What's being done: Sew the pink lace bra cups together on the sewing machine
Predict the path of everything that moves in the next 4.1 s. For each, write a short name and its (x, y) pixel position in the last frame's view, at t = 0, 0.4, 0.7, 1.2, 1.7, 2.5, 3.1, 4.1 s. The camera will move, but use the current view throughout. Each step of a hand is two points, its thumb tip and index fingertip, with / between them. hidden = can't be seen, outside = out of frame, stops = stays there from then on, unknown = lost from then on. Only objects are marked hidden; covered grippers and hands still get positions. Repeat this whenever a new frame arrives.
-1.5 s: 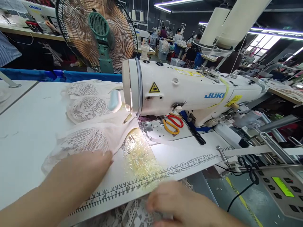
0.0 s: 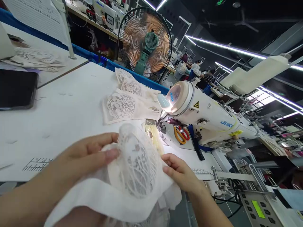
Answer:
pink lace bra: (125, 177) (115, 133) (116, 135) (116, 122) (120, 118) (124, 118) (124, 119) (131, 116)
left hand: (117, 148)/(131, 132) (108, 101)/(110, 109) (127, 109)/(131, 106) (153, 139)/(154, 135) (157, 137)/(158, 131) (157, 135)/(158, 130) (157, 134)/(157, 129) (157, 133)/(156, 133)
right hand: (163, 166)/(158, 160) (158, 141)/(155, 142) (155, 133)/(153, 136) (161, 149)/(156, 146) (163, 150)/(159, 145) (164, 151)/(160, 145) (163, 151)/(159, 145) (162, 147)/(158, 142)

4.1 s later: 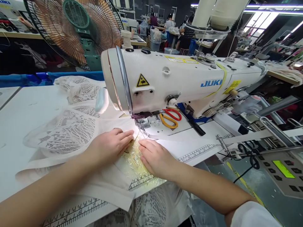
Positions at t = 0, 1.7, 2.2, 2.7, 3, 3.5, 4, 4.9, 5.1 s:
pink lace bra: (76, 145) (45, 200) (68, 167) (66, 151) (65, 155) (67, 154) (74, 148) (75, 143) (73, 143)
right hand: (142, 156)/(138, 150) (149, 160)/(147, 166) (130, 155)/(131, 149) (125, 158)/(124, 150) (133, 166)/(131, 151) (136, 168)/(135, 153) (136, 164)/(137, 150) (138, 162)/(138, 150) (138, 161)/(137, 151)

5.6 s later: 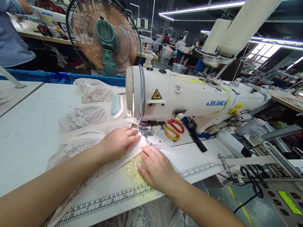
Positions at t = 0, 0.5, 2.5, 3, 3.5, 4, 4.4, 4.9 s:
pink lace bra: (88, 139) (88, 138) (93, 105) stops
pink lace bra: hidden hidden outside (74, 217) (66, 167) (74, 158) (73, 156) (76, 153)
left hand: (135, 140)/(139, 138) (138, 145)/(139, 145) outside outside/(49, 157) (102, 155)/(112, 151) (134, 152)/(138, 145) (135, 152)/(138, 141) (138, 145)/(138, 137)
right hand: (138, 168)/(139, 155) (139, 167)/(140, 152) outside (150, 179)/(149, 178) (137, 142)/(135, 143) (144, 165)/(141, 162) (145, 169)/(141, 164) (146, 169)/(141, 163)

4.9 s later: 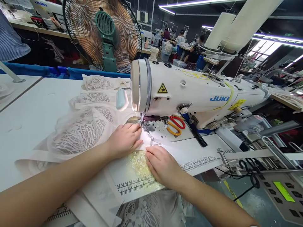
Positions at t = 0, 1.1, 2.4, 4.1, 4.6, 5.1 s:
pink lace bra: (80, 146) (86, 142) (92, 137) (91, 138) stops
left hand: (141, 139)/(140, 132) (132, 148)/(140, 145) (131, 132)/(133, 134) (136, 121)/(133, 124) (132, 142)/(135, 139) (137, 142)/(138, 134)
right hand: (149, 162)/(144, 156) (142, 158)/(139, 150) (142, 161)/(138, 152) (134, 149)/(135, 144) (134, 155)/(130, 151) (143, 167)/(138, 156)

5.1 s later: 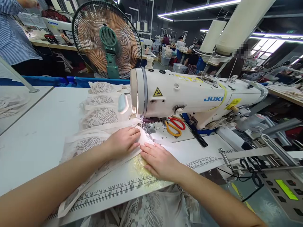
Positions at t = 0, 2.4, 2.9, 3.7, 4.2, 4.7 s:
pink lace bra: (95, 139) (102, 124) (107, 97) stops
pink lace bra: hidden hidden (142, 226) outside (80, 159) (86, 155)
left hand: (138, 143)/(140, 136) (95, 156)/(98, 148) outside outside/(53, 180) (54, 134)/(52, 141) unknown
right hand: (144, 167)/(140, 156) (169, 203)/(163, 190) (170, 223)/(172, 225) (144, 170)/(143, 170) (140, 141)/(139, 146) (146, 148)/(145, 151)

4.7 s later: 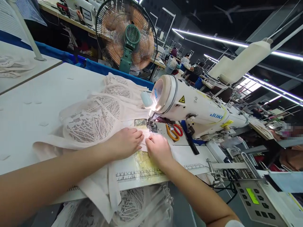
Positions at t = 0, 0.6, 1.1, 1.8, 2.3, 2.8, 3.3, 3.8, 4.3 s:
pink lace bra: (92, 137) (98, 132) (99, 130) (105, 126) (107, 125) (109, 124) (109, 123) (111, 123) (110, 126)
right hand: (149, 144)/(147, 147) (153, 156)/(149, 149) (153, 158)/(149, 150) (148, 152)/(145, 143) (144, 150)/(144, 142) (157, 145)/(152, 142) (160, 143)/(155, 142) (160, 143)/(155, 143) (121, 186)/(128, 171)

